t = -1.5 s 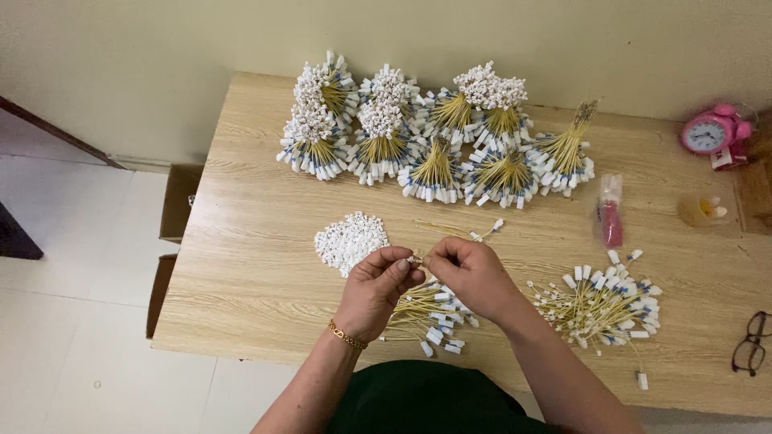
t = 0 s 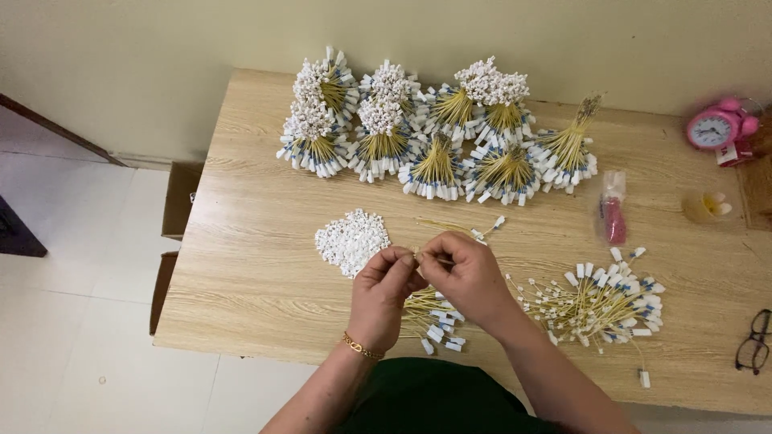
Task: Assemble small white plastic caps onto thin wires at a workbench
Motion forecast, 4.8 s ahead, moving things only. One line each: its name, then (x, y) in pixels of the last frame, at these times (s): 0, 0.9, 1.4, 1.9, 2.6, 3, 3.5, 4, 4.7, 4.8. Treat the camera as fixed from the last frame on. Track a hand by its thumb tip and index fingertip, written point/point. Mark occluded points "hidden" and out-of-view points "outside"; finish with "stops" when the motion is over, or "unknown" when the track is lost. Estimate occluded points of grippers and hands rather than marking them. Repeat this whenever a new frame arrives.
thin yellow wire with white connector: (419, 256) (421, 256) (424, 256) (423, 257) (422, 258) (422, 258) (421, 257) (420, 260) (409, 264) (403, 275)
left hand: (412, 258)/(413, 258) (402, 257)/(408, 250) (403, 257)/(410, 251) (403, 257)/(410, 253) (406, 261)/(411, 255) (408, 261)/(412, 255) (408, 259)/(411, 256) (410, 263)/(412, 259) (399, 263)/(402, 259) (397, 268)/(400, 263)

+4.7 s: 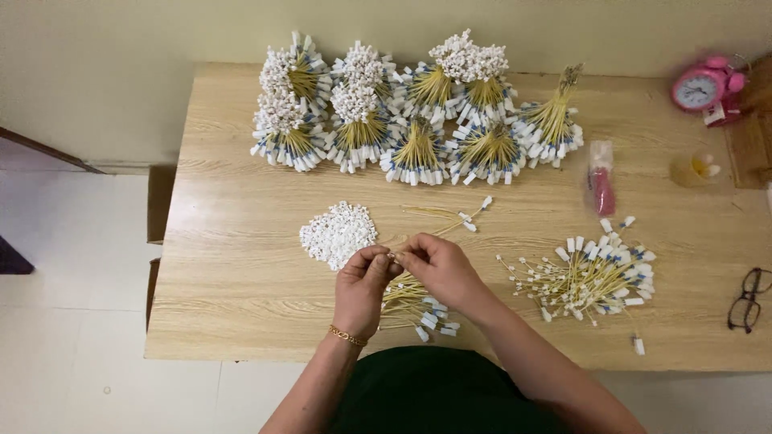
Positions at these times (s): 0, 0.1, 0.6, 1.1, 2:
thin yellow wire with white connector: (394, 257) (390, 268) (396, 285) hidden hidden
yellow wire with blue and white connector: (461, 223) (461, 223) (460, 218) (444, 220) (434, 276)
left hand: (384, 256)/(387, 252) (383, 261)/(386, 256) (376, 305)/(375, 299) (428, 262)/(422, 230) (384, 268)/(391, 271)
right hand: (401, 261)/(397, 259) (412, 252)/(410, 251) (491, 215)/(478, 200) (469, 234)/(460, 227) (497, 237)/(487, 212)

